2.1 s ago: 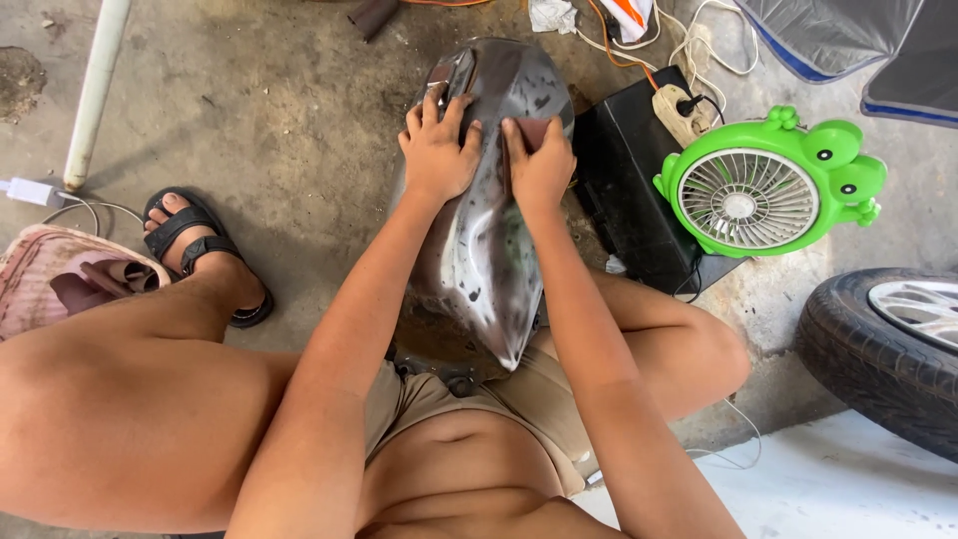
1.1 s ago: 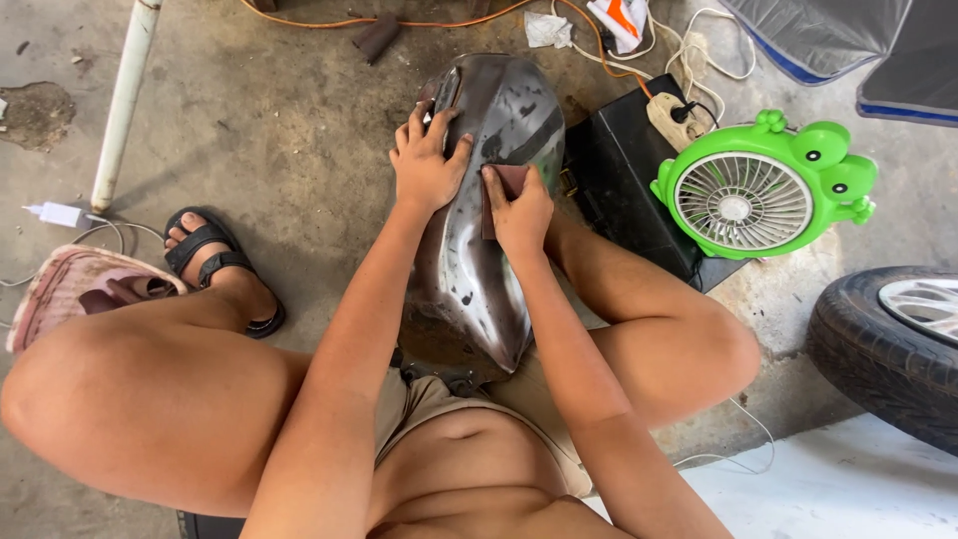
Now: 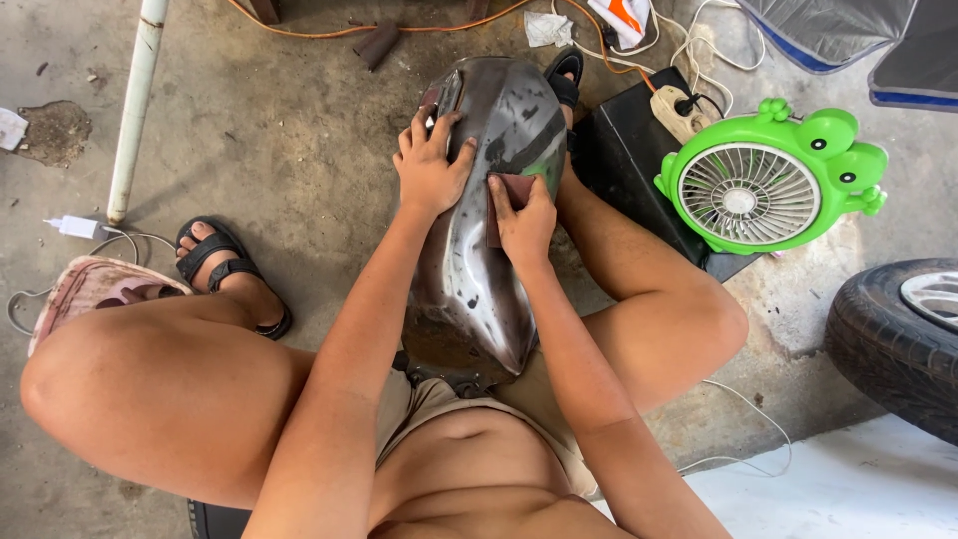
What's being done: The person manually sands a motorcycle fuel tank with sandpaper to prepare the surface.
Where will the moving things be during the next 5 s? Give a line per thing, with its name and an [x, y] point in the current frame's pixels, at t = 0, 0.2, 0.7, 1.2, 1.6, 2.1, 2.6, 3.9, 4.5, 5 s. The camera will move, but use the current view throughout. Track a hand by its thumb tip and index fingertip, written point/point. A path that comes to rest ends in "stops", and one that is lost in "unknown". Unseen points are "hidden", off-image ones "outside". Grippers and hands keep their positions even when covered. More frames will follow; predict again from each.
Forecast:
reddish-brown sandpaper piece: [512, 195] [511, 193] [512, 193] [515, 200] [517, 197] [514, 196] [513, 197] [518, 156] [527, 145] [528, 156]
right hand: [491, 177]/[512, 198] [490, 177]/[511, 200] [491, 175]/[510, 195] [494, 183]/[515, 196] [495, 178]/[525, 184] [494, 180]/[538, 184] [493, 183]/[514, 198] [492, 144]/[519, 162] [504, 133]/[530, 152] [505, 142]/[531, 165]

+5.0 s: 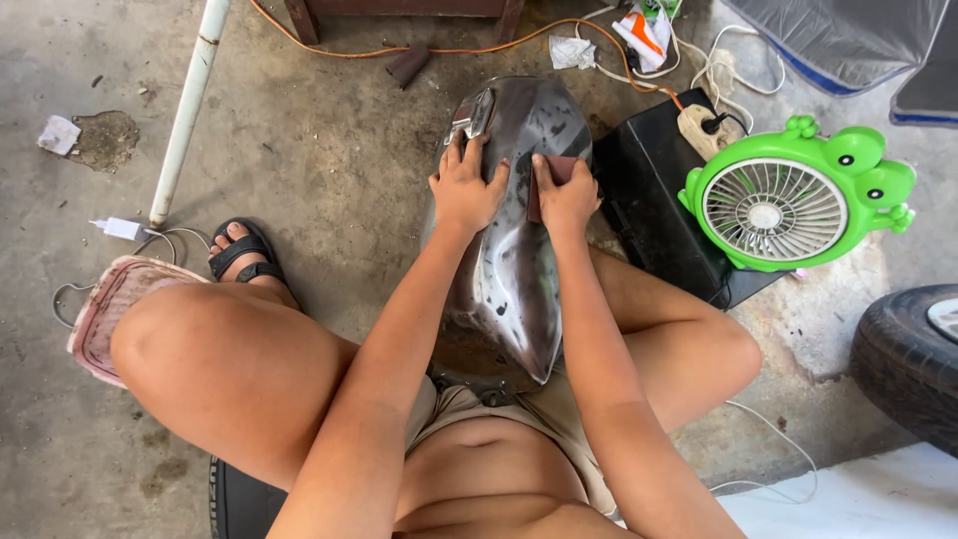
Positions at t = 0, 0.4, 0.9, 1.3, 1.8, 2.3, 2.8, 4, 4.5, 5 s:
reddish-brown sandpaper piece: [555, 172] [551, 201] [549, 199] [544, 204] [537, 210] [537, 219] [540, 217] [551, 149] stops
right hand: [533, 158]/[557, 181] [526, 182]/[552, 202] [526, 181]/[549, 200] [523, 190]/[543, 203] [518, 195]/[542, 206] [515, 206]/[542, 217] [519, 204]/[545, 215] [533, 136]/[567, 141] [532, 132]/[560, 142] [526, 136]/[555, 144]

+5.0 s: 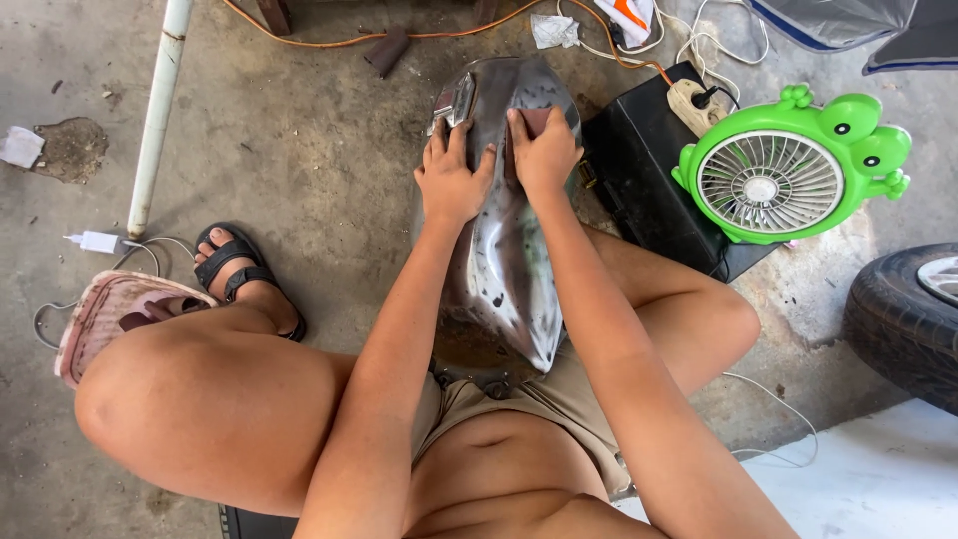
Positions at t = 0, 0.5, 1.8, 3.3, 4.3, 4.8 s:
reddish-brown sandpaper piece: [531, 124] [540, 127] [530, 180] [541, 184] [536, 197] [536, 199]
left hand: [491, 146]/[470, 124] [489, 144]/[471, 123] [490, 144]/[470, 111] [505, 146]/[483, 108] stops
right hand: [510, 116]/[540, 124] [517, 118]/[543, 132] [506, 162]/[531, 174] [516, 168]/[537, 182] [513, 184]/[537, 197] [513, 185]/[535, 196]

